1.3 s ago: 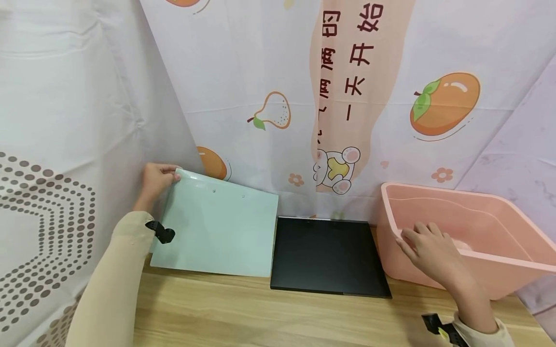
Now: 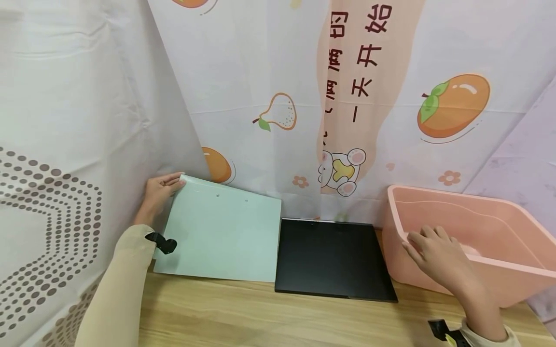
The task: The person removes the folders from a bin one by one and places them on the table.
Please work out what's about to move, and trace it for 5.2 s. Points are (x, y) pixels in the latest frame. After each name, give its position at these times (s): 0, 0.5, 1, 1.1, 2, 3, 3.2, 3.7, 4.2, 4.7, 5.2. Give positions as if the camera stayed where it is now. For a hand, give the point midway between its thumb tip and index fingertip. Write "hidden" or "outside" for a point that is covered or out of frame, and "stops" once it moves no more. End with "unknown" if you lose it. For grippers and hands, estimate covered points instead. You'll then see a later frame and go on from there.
mint green folder: (222, 232) (222, 237) (222, 239) (222, 239) (223, 241) (224, 244) (224, 245) (225, 246) stops
left hand: (178, 178) (181, 181) (182, 184) (183, 184) (185, 184) (183, 193) (183, 195) (184, 198) (184, 200) (184, 203) (183, 205)

